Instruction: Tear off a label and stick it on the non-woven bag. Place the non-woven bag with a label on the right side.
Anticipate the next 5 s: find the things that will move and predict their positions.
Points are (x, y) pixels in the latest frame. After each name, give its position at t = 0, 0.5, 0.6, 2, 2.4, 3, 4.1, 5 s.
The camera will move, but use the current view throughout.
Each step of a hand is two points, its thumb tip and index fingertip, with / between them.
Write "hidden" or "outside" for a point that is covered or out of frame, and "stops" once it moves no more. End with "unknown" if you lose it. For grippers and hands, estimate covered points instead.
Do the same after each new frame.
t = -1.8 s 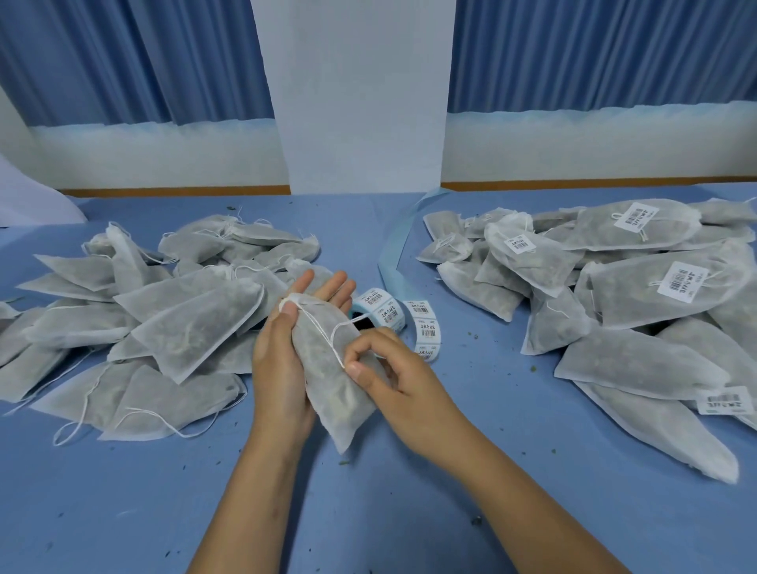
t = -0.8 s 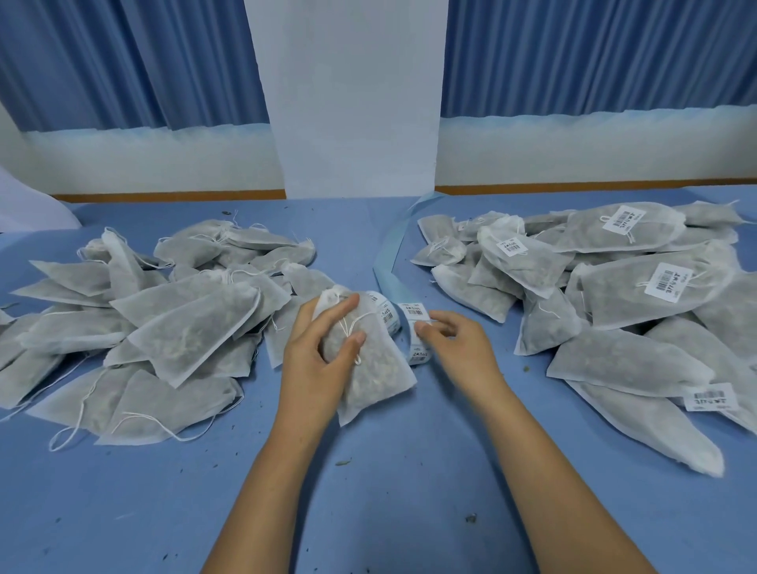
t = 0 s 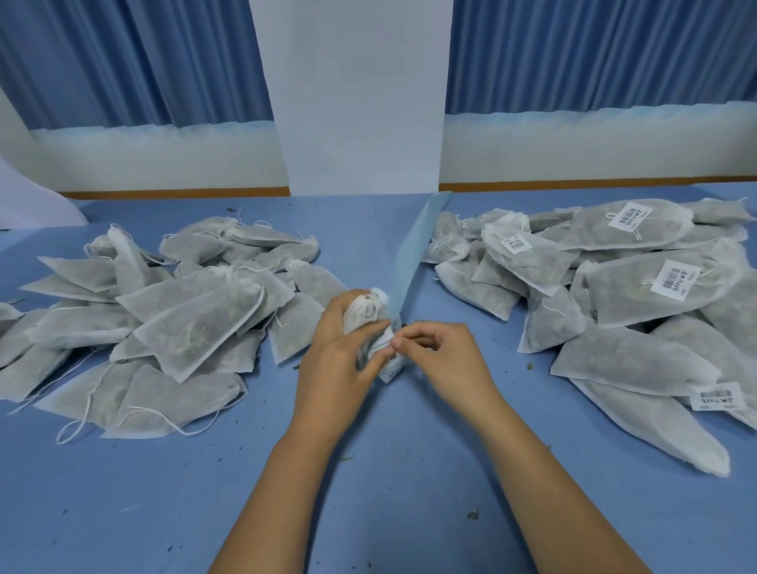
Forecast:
white non-woven drawstring bag: (364, 325) (359, 328) (339, 352) (389, 384) (390, 393) (386, 379) (519, 285) (546, 226)
white non-woven drawstring bag: (295, 325) (295, 325) (295, 325) (295, 325) (295, 325) (295, 325) (295, 325) (307, 315)
barcode label roll with blue backing: (390, 331) (376, 310) stops
white barcode label: (383, 341) (381, 338) (347, 319) (387, 335) (380, 360) (385, 355) (533, 268) hidden
white barcode label: (392, 367) (389, 363) (391, 357) (400, 298) stops
left hand: (390, 347)/(389, 322) (371, 333)/(384, 330) (325, 320)/(344, 326) (390, 363)/(395, 314) (396, 380)/(405, 316) (377, 352)/(390, 313) (488, 291)/(473, 275) (325, 333)/(304, 314)
right hand: (393, 339)/(385, 344) (393, 339)/(387, 344) (400, 334)/(394, 340) (397, 329)/(398, 334) (381, 354)/(384, 351) (371, 353)/(400, 332) (514, 296)/(507, 290) (425, 304)/(418, 303)

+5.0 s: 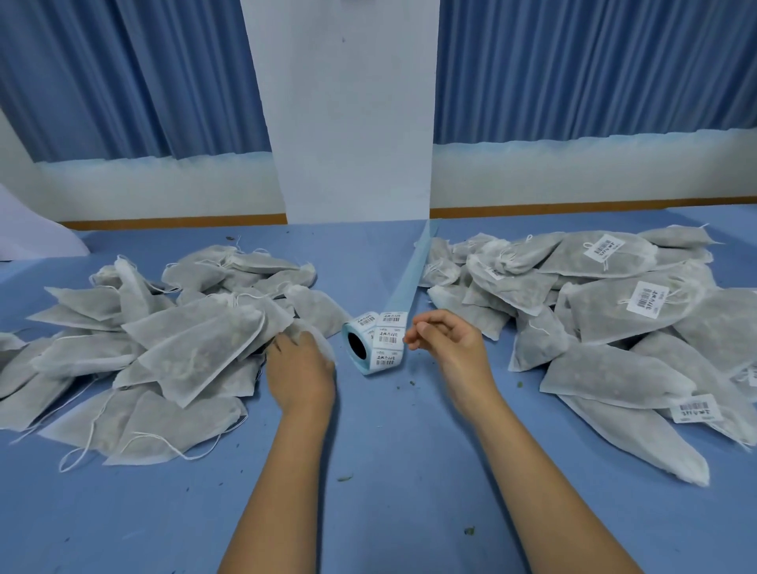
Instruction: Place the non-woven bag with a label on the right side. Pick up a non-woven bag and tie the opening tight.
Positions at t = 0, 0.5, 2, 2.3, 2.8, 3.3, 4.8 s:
white non-woven drawstring bag: (306, 338) (311, 315) (375, 352) (363, 372) (367, 355) (368, 366) (367, 395)
left hand: (324, 355)/(303, 338) (278, 318)/(281, 331) (405, 337)/(399, 341) (393, 341)/(392, 354) (381, 340)/(390, 332) (400, 343)/(406, 344) (394, 340)/(402, 346)
right hand: (419, 326)/(412, 325) (399, 332)/(393, 318) (414, 329)/(402, 343) (417, 331)/(409, 336) (387, 351)/(381, 358) (418, 326)/(417, 327) (398, 332)/(404, 336)

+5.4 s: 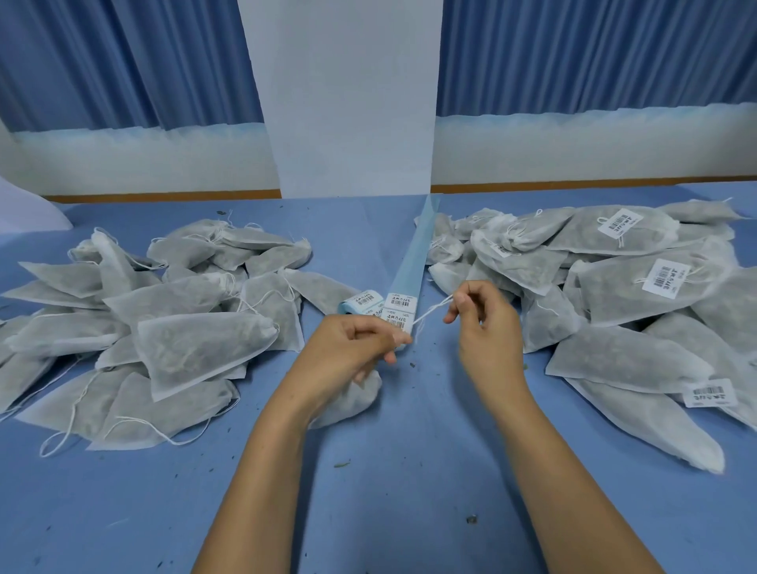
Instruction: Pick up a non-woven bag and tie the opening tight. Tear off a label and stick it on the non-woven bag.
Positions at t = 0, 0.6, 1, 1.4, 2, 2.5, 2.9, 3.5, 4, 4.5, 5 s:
white non-woven drawstring bag: (352, 393) (363, 358) (344, 336) (367, 316) (355, 318) (363, 300) (378, 307) (309, 327) (371, 372) (376, 360) (389, 372)
barcode label roll with blue backing: (371, 311) (371, 311) (371, 311) (382, 316) (393, 322) (380, 326) (361, 296) (366, 315) (366, 301) stops
white barcode label: (401, 302) (401, 302) (401, 302) (401, 302) (401, 302) (382, 308) (387, 330) (309, 289) (393, 332) (427, 323) (386, 319)
white barcode label: (397, 320) hidden hidden hidden (397, 322) (379, 332) (381, 350) (382, 340) (385, 294) stops
left hand: (398, 336)/(407, 343) (366, 300)/(367, 334) (324, 276)/(350, 274) (336, 273)/(325, 258) (352, 298)/(351, 268) (364, 317)/(376, 310) (382, 329)/(390, 330) (288, 292)/(307, 295) (381, 315)/(386, 332) (371, 311)/(391, 312) (402, 347)/(413, 315)
right hand: (458, 293)/(450, 300) (421, 297)/(406, 301) (371, 337)/(368, 345) (396, 327)/(393, 331) (407, 319)/(421, 310) (394, 333)/(383, 325) (394, 339)/(378, 335) (403, 339)/(400, 334) (400, 312)/(397, 314) (433, 310)/(433, 315) (404, 322)/(404, 315)

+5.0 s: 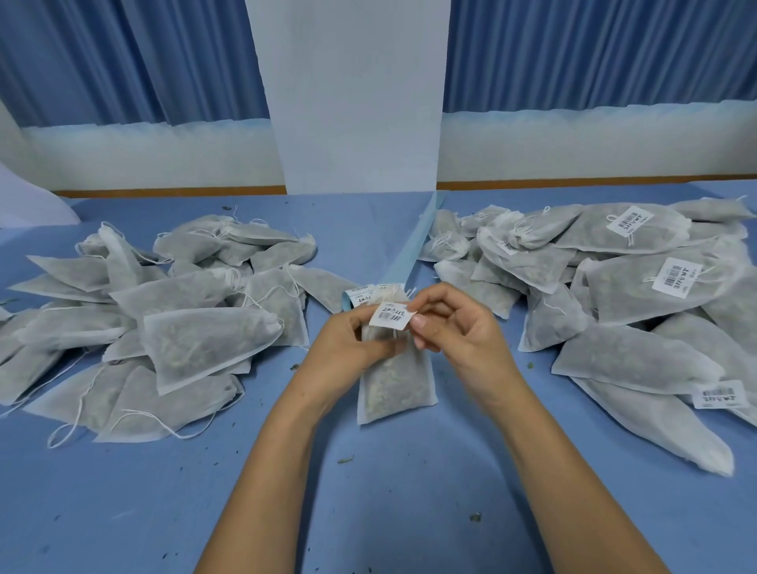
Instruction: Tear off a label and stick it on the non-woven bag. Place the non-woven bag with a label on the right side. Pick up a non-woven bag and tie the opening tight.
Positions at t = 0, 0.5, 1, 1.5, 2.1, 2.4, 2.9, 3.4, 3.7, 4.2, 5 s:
white non-woven drawstring bag: (395, 369) (390, 373) (397, 362) (410, 355) (422, 317) (438, 247) stops
white non-woven drawstring bag: (207, 344) (207, 344) (207, 344) (207, 344) (207, 344) (207, 344) (277, 337) (373, 329) (372, 333) (368, 333) (360, 397)
white barcode label: (392, 316) (395, 325) (394, 321) (404, 319) (415, 284) hidden hidden hidden hidden hidden hidden
left hand: (407, 344)/(418, 312) (408, 356)/(412, 295) (398, 324)/(399, 278) (399, 317)/(376, 278) (382, 297)/(368, 265) (317, 322)/(304, 289) (320, 313)/(313, 294) (394, 316)/(392, 305) (400, 320)/(395, 310) (395, 323)/(394, 313) (407, 334)/(408, 349)
right hand: (410, 319)/(409, 312) (413, 331)/(408, 330) (388, 330)/(398, 318) (415, 306)/(413, 318) (433, 331)/(425, 324) (485, 304)/(477, 296) (414, 330)/(407, 321) (385, 346)/(385, 320) (398, 335)/(393, 333) (418, 309)/(414, 316) (434, 297)/(433, 303)

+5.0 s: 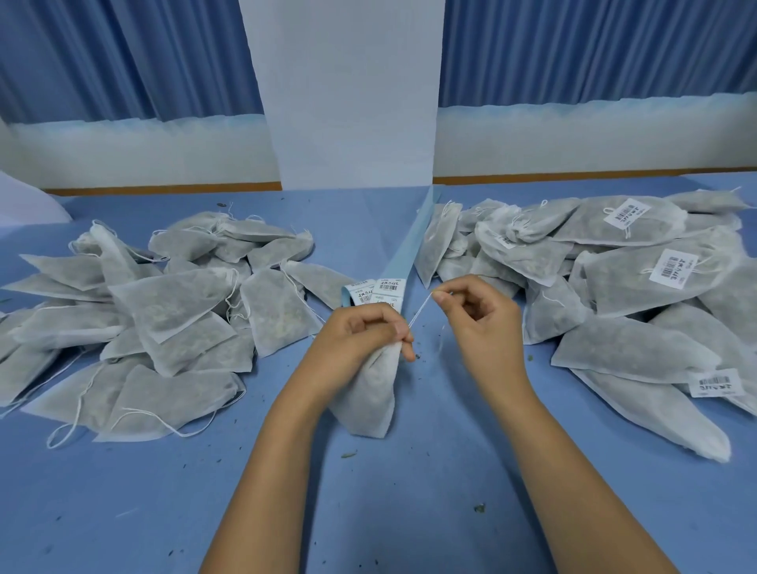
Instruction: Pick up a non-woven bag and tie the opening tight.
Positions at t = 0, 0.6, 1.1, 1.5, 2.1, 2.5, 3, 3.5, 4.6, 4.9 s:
white non-woven drawstring bag: (368, 391) (372, 352) (375, 350) (374, 357) (379, 371) (382, 391) (380, 389) (384, 387) (374, 388) (388, 411)
left hand: (410, 328)/(411, 343) (403, 328)/(406, 327) (386, 303)/(396, 302) (385, 302)/(395, 304) (391, 308)/(400, 316) (408, 310)/(411, 322) (404, 304)/(412, 303) (396, 307)/(400, 310) (390, 310)/(393, 318) (418, 345)/(424, 348)
right hand: (435, 291)/(434, 297) (415, 311)/(409, 315) (406, 313)/(403, 320) (396, 319)/(393, 326) (394, 318)/(393, 324) (404, 314)/(403, 320) (419, 301)/(414, 306) (426, 305)/(418, 311) (437, 297)/(442, 292) (468, 284)/(477, 279)

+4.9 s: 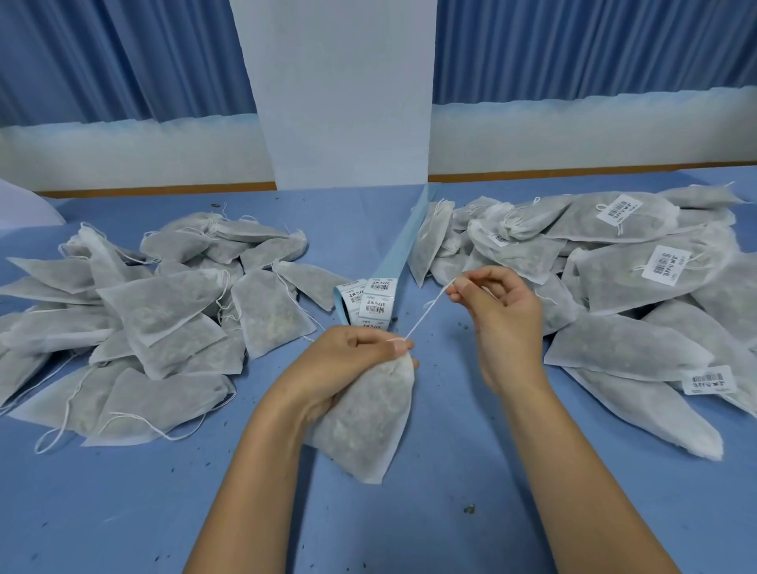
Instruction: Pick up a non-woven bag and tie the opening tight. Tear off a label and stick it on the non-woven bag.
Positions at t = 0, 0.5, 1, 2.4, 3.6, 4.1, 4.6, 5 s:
white non-woven drawstring bag: (369, 414) (354, 356) (379, 334) (352, 300) (303, 322) (354, 353) (357, 346) (346, 341)
barcode label roll with blue backing: (363, 304) (363, 304) (363, 304) (349, 278) (354, 303) (346, 271) stops
white barcode label: (380, 285) (380, 285) hidden (368, 322) (285, 277) (372, 318) (377, 324) (365, 335)
left hand: (407, 345)/(413, 348) (339, 289)/(345, 287) (356, 286)/(356, 268) (365, 311)/(372, 308) (273, 275)/(287, 289) (356, 301)/(365, 305) (359, 288)/(361, 293) (338, 292)/(342, 291)
right hand: (458, 283)/(466, 278) (365, 343)/(373, 340) (398, 330)/(391, 330) (375, 321)/(367, 322) (392, 312)/(395, 298) (377, 303)/(377, 308) (382, 308)/(384, 321) (369, 323)/(374, 339)

